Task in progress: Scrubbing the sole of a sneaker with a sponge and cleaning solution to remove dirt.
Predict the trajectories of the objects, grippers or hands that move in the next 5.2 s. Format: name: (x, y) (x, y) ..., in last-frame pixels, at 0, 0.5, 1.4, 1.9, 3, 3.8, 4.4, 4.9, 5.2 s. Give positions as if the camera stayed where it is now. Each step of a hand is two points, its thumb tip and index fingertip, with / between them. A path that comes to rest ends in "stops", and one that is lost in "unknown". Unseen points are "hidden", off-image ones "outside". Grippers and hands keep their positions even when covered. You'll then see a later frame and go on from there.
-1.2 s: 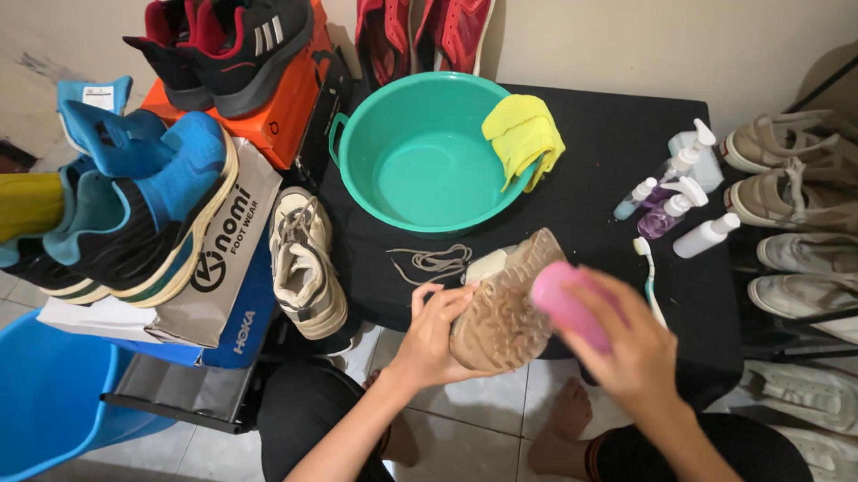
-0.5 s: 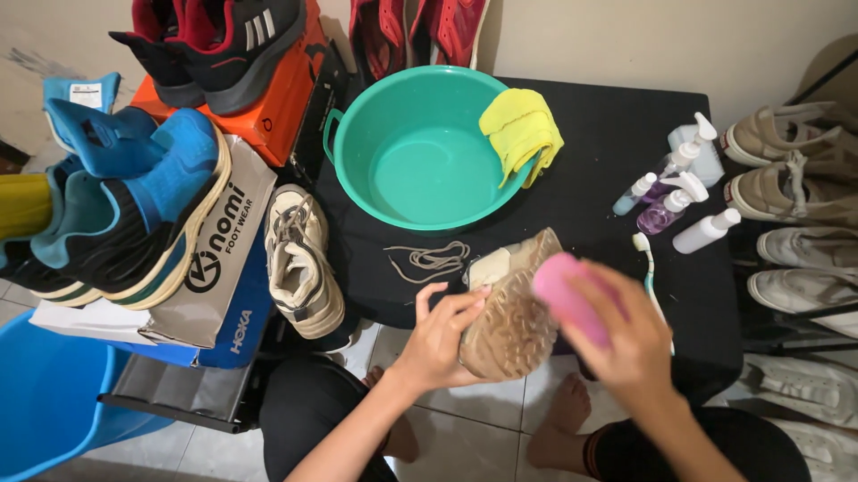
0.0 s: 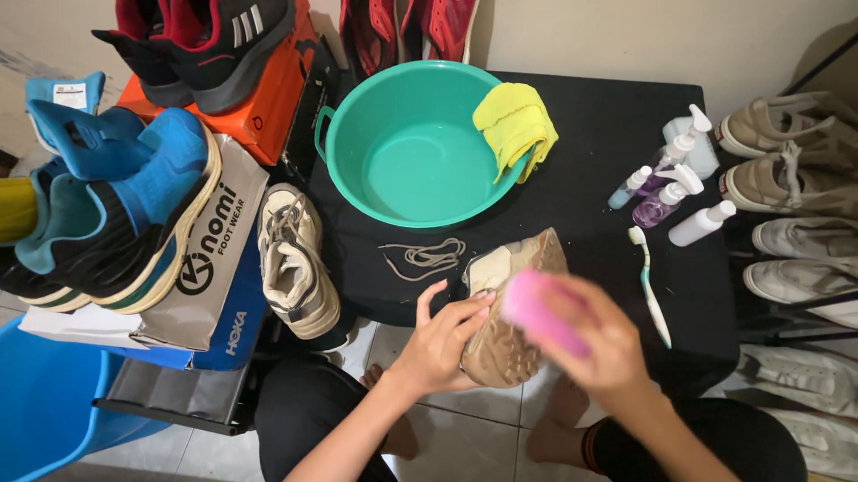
beige sneaker with tan sole: (511, 308) (511, 309) (510, 309) (505, 307) (501, 303) (500, 296) (495, 292) stops
pink scrub brush: (546, 312) (575, 284) (548, 318) (576, 286) (579, 283) (550, 331) (569, 290) (555, 324) (567, 295)
left hand: (509, 372)/(488, 311) (508, 370)/(485, 315) (508, 373)/(479, 309) (503, 371)/(472, 305) (499, 367)/(464, 301) (492, 365)/(455, 296) (491, 352)/(448, 293) (487, 349)/(443, 289) (485, 348)/(438, 288)
right hand: (530, 338)/(553, 280) (566, 300)/(573, 256) (540, 348)/(556, 296) (561, 303)/(571, 271) (563, 298)/(572, 265) (537, 354)/(545, 317) (555, 308)/(561, 278) (537, 350)/(548, 309) (546, 316)/(561, 279)

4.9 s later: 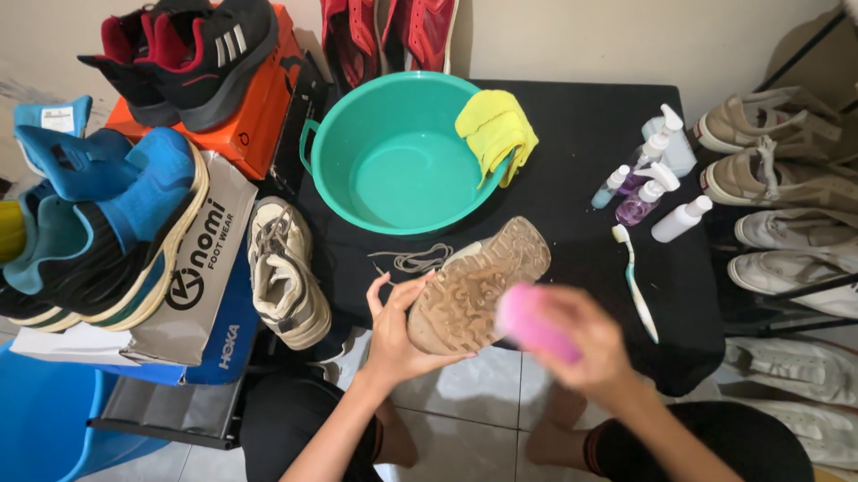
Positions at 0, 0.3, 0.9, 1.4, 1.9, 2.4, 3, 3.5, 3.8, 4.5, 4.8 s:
pink scrub brush: (539, 323) (550, 293) (515, 324) (567, 277) (535, 282) (550, 285) (549, 288) (550, 282) (558, 283) (553, 289) (559, 283)
left hand: (474, 350)/(427, 293) (471, 350)/(422, 292) (460, 346)/(412, 295) (454, 353)/(395, 280) (458, 354)/(414, 282) stops
right hand: (523, 349)/(531, 308) (532, 315)/(543, 277) (514, 340)/(518, 312) (552, 295)/(557, 264) (520, 303)/(519, 274) (538, 309)/(532, 281) (540, 311)/(530, 287) (537, 306)/(533, 273) (550, 308)/(542, 277) (545, 315)/(536, 280) (551, 308)/(541, 277)

